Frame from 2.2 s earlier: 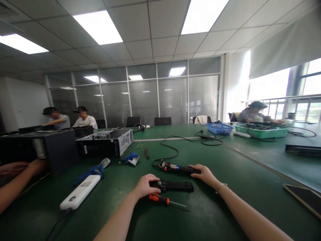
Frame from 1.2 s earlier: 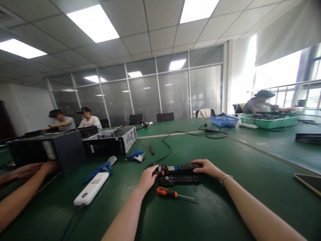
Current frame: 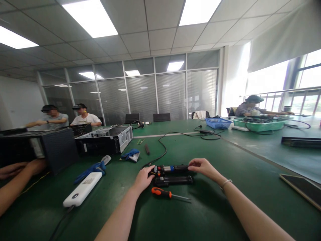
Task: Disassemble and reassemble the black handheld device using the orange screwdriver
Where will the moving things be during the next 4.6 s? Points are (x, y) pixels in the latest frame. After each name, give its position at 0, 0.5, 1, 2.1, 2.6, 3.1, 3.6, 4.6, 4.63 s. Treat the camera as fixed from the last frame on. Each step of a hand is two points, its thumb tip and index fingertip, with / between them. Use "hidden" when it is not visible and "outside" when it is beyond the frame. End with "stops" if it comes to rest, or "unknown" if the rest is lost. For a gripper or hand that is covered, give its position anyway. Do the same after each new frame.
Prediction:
black plastic casing cover: (173, 181) (173, 182) (172, 163) (169, 168) (169, 168) (169, 166) (169, 166) (171, 166) (171, 167)
left hand: (153, 176)/(155, 166) (152, 176)/(155, 166) (150, 179)/(152, 160) (156, 174)/(157, 164) (157, 174)/(157, 165) (157, 171)/(156, 162) (156, 172)/(157, 164) stops
right hand: (189, 169)/(189, 168) (187, 185)/(181, 177) (184, 167)/(181, 161) (181, 170)/(176, 165) (183, 170)/(176, 165) (181, 168)/(175, 162) (181, 167)/(176, 162) (183, 169)/(177, 162) (183, 169)/(177, 162)

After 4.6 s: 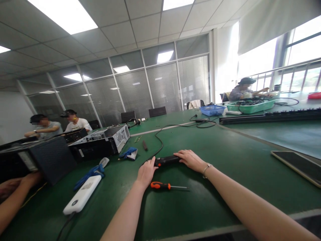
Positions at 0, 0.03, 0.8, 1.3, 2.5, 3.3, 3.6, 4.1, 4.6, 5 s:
orange-handled screwdriver: (167, 187) (167, 187) (167, 187) (167, 187) (158, 185) (166, 158) (165, 159) (162, 160) stops
left hand: (156, 166)/(155, 157) (156, 166)/(155, 157) (158, 166)/(158, 158) (158, 166)/(156, 159) (158, 170)/(157, 161) (159, 170)/(156, 161) (159, 170)/(156, 161) (158, 171)/(156, 161) (160, 173)/(160, 163) (161, 173)/(160, 164)
right hand: (180, 160)/(173, 154) (180, 160)/(173, 154) (164, 164)/(160, 158) (162, 164)/(158, 159) (157, 189)/(154, 184) (167, 161)/(162, 149) (166, 162)/(161, 150) (165, 162)/(158, 151) (165, 164)/(159, 152) (165, 165)/(158, 154)

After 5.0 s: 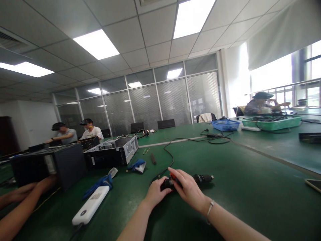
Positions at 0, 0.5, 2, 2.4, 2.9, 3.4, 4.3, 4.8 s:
right hand: (176, 181)/(169, 169) (177, 177)/(172, 164) stops

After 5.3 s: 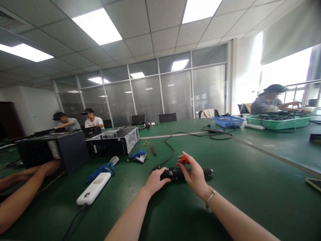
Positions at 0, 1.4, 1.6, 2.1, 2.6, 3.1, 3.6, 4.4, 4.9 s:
orange-handled screwdriver: (181, 161) (182, 162) (184, 160) (198, 151) (195, 144) (190, 144) (188, 141) (168, 145) (177, 145)
right hand: (182, 165)/(182, 153) (185, 161)/(185, 151) (187, 160)/(188, 151) (199, 149)/(201, 147) (195, 144)/(196, 144) (192, 143)/(190, 143) (186, 143)/(187, 145) (167, 146)/(168, 144) (176, 148)/(176, 149)

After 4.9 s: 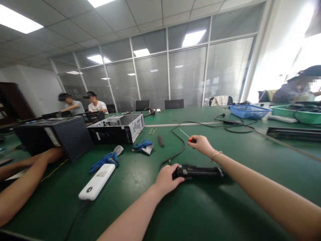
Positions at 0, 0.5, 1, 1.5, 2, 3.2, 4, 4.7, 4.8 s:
black corded handheld device: (197, 173) (201, 177) (200, 177) (201, 175) (204, 173) (203, 175) stops
orange-handled screwdriver: (190, 139) (186, 165) (191, 165) (188, 167) (201, 154) (218, 157) (206, 164) stops
left hand: (184, 181)/(182, 168) (180, 183)/(178, 167) (177, 179)/(179, 171) (178, 178)/(180, 170) (185, 178)/(184, 166) stops
right hand: (189, 143)/(189, 143) (181, 170)/(180, 171) (189, 168)/(187, 168) (190, 170)/(187, 169) (203, 161)/(196, 150) (217, 159)/(225, 142) (206, 167)/(204, 151) stops

